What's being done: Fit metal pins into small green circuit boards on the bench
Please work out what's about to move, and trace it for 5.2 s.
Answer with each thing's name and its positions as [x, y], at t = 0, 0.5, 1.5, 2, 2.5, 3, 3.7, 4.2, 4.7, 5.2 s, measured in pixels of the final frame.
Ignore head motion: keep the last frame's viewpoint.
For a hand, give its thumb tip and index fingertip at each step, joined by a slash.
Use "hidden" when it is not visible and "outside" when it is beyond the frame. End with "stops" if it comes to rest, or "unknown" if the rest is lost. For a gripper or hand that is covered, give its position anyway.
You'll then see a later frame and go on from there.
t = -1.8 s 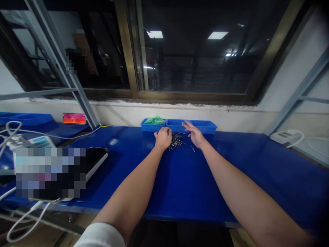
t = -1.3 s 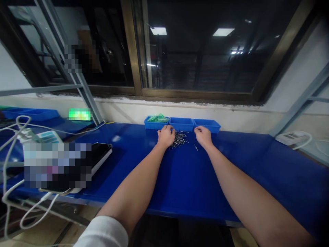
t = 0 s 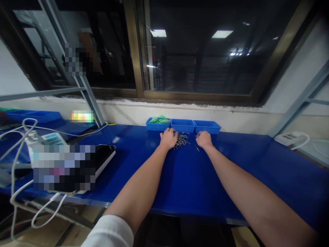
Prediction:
small metal pin: [196, 135] [191, 120] hidden hidden hidden hidden hidden hidden hidden hidden
small metal pin: [197, 148] [197, 148] [191, 143] [188, 141] [187, 137] [186, 134] hidden hidden hidden hidden
left hand: [177, 132]/[176, 132] [177, 133]/[176, 133] [181, 134]/[178, 134] [181, 135]/[178, 134] [186, 138]/[187, 138] [184, 136]/[183, 140] [183, 136]/[179, 131] [183, 138]/[180, 136] [184, 139]/[182, 138] [185, 136]/[185, 136]
right hand: [199, 138]/[197, 136] [190, 120]/[190, 121] [185, 140]/[193, 132] [192, 143]/[192, 140] [189, 133]/[187, 133] [189, 131]/[189, 134] [199, 129]/[200, 124] [184, 140]/[183, 138] [185, 138]/[185, 141] [186, 133]/[186, 134]

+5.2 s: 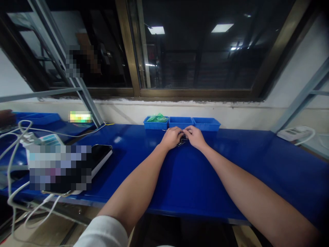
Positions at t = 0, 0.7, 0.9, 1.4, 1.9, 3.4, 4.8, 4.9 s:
small metal pin: [183, 131] [187, 132] [196, 124] hidden hidden hidden hidden hidden
small metal pin: hidden hidden hidden hidden hidden [185, 131] [196, 122] hidden
left hand: [183, 134]/[184, 134] [182, 131]/[182, 132] [178, 129]/[177, 129] [185, 138]/[178, 129] [187, 145]/[183, 132] [183, 132]/[184, 134] [186, 139]/[180, 130] [187, 143]/[180, 130]
right hand: [184, 130]/[184, 132] [189, 129]/[189, 131] [197, 125]/[197, 124] [193, 131]/[195, 121] [183, 137]/[183, 135] [188, 128]/[187, 136] [197, 122]/[197, 120] [193, 125]/[194, 121]

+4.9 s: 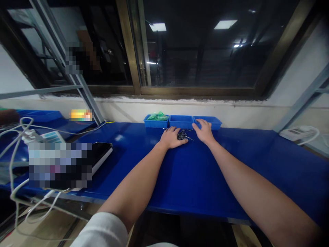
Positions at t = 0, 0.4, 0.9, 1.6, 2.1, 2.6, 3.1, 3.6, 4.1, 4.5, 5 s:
small metal pin: hidden hidden [183, 136] [182, 131] [183, 130] [183, 130] [193, 125] hidden hidden hidden hidden
left hand: [188, 141]/[181, 128] [188, 143]/[184, 132] [188, 143]/[184, 133] [183, 133]/[184, 133] [182, 132]/[183, 133] [180, 130]/[181, 133] [181, 128]/[181, 126] [183, 133]/[179, 127] [187, 143]/[184, 134] stops
right hand: [193, 124]/[194, 120] [183, 136]/[182, 135] [184, 136]/[183, 137] [183, 130]/[185, 132] [184, 128]/[185, 131] [184, 130]/[185, 129] [192, 125]/[193, 124] [192, 131]/[197, 120] [183, 136]/[182, 135] [186, 133]/[185, 130] [188, 134]/[185, 135]

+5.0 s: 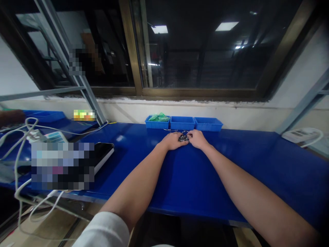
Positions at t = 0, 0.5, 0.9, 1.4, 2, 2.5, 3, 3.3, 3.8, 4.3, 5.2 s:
small metal pin: [188, 136] [190, 137] [186, 134] [185, 132] [194, 128] hidden hidden hidden hidden hidden hidden
left hand: [188, 143]/[185, 137] [189, 143]/[184, 136] [187, 135]/[186, 135] [181, 132]/[182, 134] [180, 131]/[179, 128] [182, 132]/[178, 130] [188, 144]/[181, 133] [188, 142]/[181, 133] [188, 137]/[187, 136] [186, 134]/[185, 135] [189, 145]/[182, 133]
right hand: [189, 135]/[186, 136] [190, 134]/[192, 137] [186, 129]/[189, 137] [187, 131]/[187, 130] [199, 124]/[196, 127] [204, 125]/[207, 118] [194, 138]/[192, 137] [195, 139]/[193, 140] [190, 134]/[188, 135] [192, 132]/[191, 134] [196, 134]/[194, 130]

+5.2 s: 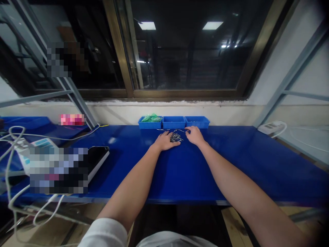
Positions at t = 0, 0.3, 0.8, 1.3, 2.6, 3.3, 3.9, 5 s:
left hand: [180, 144]/[174, 133] [180, 143]/[174, 133] [180, 143]/[174, 133] [178, 135]/[178, 136] [178, 143]/[172, 132] unknown
right hand: [187, 132]/[184, 130] [184, 132]/[182, 131] [185, 134]/[184, 135] [178, 134]/[178, 135] [179, 137]/[179, 135] [180, 138]/[178, 136] [180, 134]/[179, 135] [182, 128]/[182, 132]

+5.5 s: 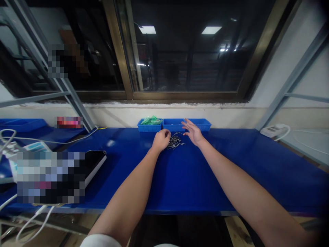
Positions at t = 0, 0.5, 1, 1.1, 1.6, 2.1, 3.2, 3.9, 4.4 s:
left hand: [170, 133]/[171, 133] [181, 146]/[173, 135] [180, 145]/[173, 135] [180, 145]/[173, 135] [181, 145]/[174, 135] [176, 136]/[177, 136] [171, 133]/[171, 131] [180, 144]/[172, 135] [180, 141]/[176, 133]
right hand: [187, 123]/[183, 119] [179, 139]/[179, 139] [180, 138]/[178, 138] [179, 139]/[178, 139] [178, 139]/[178, 140] [180, 134]/[179, 137] [185, 128]/[183, 123] [182, 141]/[182, 142] [183, 134]/[182, 136]

